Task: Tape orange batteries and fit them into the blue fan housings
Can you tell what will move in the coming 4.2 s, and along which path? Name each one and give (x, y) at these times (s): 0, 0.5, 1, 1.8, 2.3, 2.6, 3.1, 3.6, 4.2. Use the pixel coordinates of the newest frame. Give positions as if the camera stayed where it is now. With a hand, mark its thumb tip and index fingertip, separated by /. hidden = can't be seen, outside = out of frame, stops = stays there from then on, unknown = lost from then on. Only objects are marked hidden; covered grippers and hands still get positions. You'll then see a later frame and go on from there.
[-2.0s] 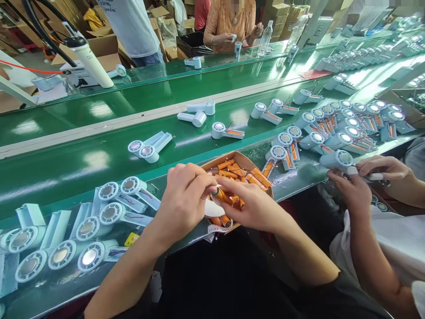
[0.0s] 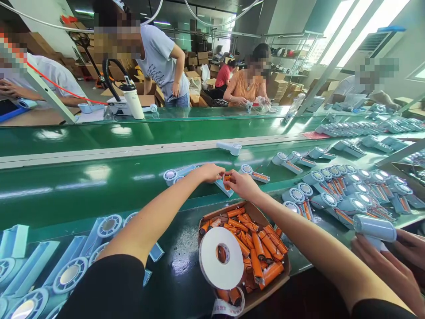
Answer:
orange battery: (228, 180) (228, 182) (256, 174) (268, 185) (267, 187) (275, 186) (263, 176) (264, 179) (266, 180)
blue fan housing: (222, 185) (225, 184) (232, 188) hidden hidden (243, 178) (249, 182) (254, 184) (256, 181)
left hand: (219, 178)/(221, 179) (227, 178)/(224, 176) (229, 179)/(231, 181) (251, 187)/(251, 191) (261, 190)/(260, 188) (261, 200)/(262, 203) (247, 178)/(249, 173) (250, 180)/(251, 181) (256, 172)/(257, 173)
right hand: (226, 182)/(225, 177) (228, 184)/(226, 179) (253, 173)/(260, 169) (261, 183)/(268, 176) (261, 188)/(265, 179) (270, 183)/(274, 174) (258, 174)/(259, 170) (262, 180)/(259, 174) (264, 180)/(261, 175)

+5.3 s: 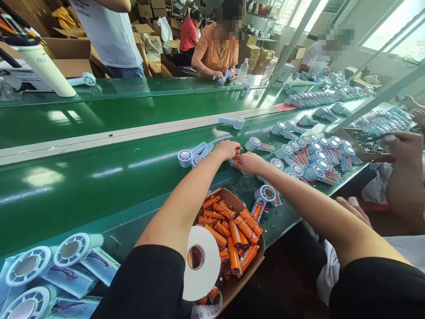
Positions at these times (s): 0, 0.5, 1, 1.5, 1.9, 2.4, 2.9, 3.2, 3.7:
white tape roll: (198, 261) (198, 261) (198, 261) (198, 261) (172, 284) (140, 277) (177, 276) (183, 277) (186, 271)
orange battery: (235, 163) (247, 151) stops
blue fan housing: (233, 160) (243, 145) stops
pair of blue fan housings: (194, 156) (204, 155) (182, 181) (140, 231) stops
blue fan housing: (232, 121) (232, 121) (232, 115) (206, 190) (211, 185) stops
orange battery: hidden hidden hidden hidden hidden (232, 248) (224, 258) (223, 269) (228, 273)
left hand: (236, 153)/(238, 155) (205, 168)/(204, 155) unknown
right hand: (232, 165)/(232, 163) (238, 144)/(233, 141) (235, 125)/(235, 114) (218, 187)/(204, 182) outside/(203, 276) (232, 266)/(225, 259) (244, 269)/(235, 249) (243, 288)/(243, 261) (237, 297)/(247, 264)

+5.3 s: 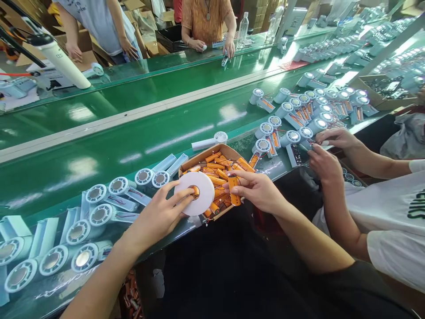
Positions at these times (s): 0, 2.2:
white tape roll: (195, 192) (219, 193)
left hand: (182, 209)/(194, 199) (165, 143)/(171, 137)

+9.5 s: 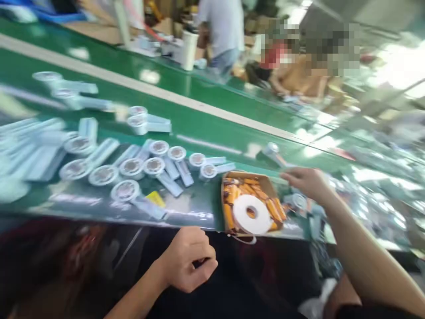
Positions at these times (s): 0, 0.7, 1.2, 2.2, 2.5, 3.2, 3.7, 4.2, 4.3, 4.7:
white tape roll: (252, 214) (233, 201) (213, 206) (212, 205) (236, 198) (238, 199) (231, 196) (219, 192) (224, 195) (224, 197)
orange battery: hidden hidden (236, 198) (242, 209) (252, 209) (285, 210) (288, 204) (271, 191) (274, 200) (288, 201)
left hand: (214, 255)/(209, 263) (234, 222)/(234, 203) (203, 220)/(214, 211) (197, 213)/(214, 208) (222, 218)/(232, 207) (246, 220)/(247, 203) (243, 209)/(244, 197) (235, 208)/(234, 193) (237, 210)/(238, 196) (239, 210)/(246, 194)
right hand: (281, 173)/(288, 187) (258, 247)/(244, 233) (237, 200)/(231, 194) (238, 218)/(232, 198) unknown

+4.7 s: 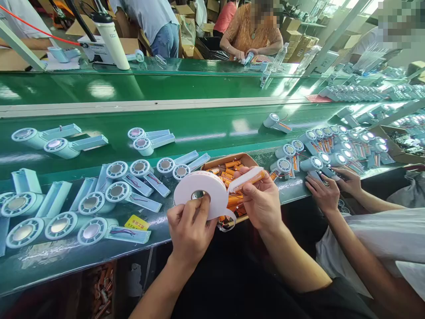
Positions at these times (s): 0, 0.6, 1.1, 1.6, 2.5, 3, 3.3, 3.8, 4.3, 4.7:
white tape roll: (201, 196) (232, 178) (232, 178) (232, 178) (232, 178) (232, 175) (219, 174) (178, 184) (187, 191) (195, 193)
orange battery: (249, 182) (265, 145) hidden hidden (214, 137) (224, 130) (240, 127) stops
blue fan housing: (152, 143) (155, 145) hidden hidden (209, 132) (234, 122) stops
orange battery: hidden hidden hidden hidden hidden hidden hidden (215, 171) (243, 168) (231, 179)
left hand: (212, 206)/(210, 190) (192, 147)/(187, 147) unknown
right hand: (238, 187)/(247, 174) (256, 151)/(278, 138) unknown

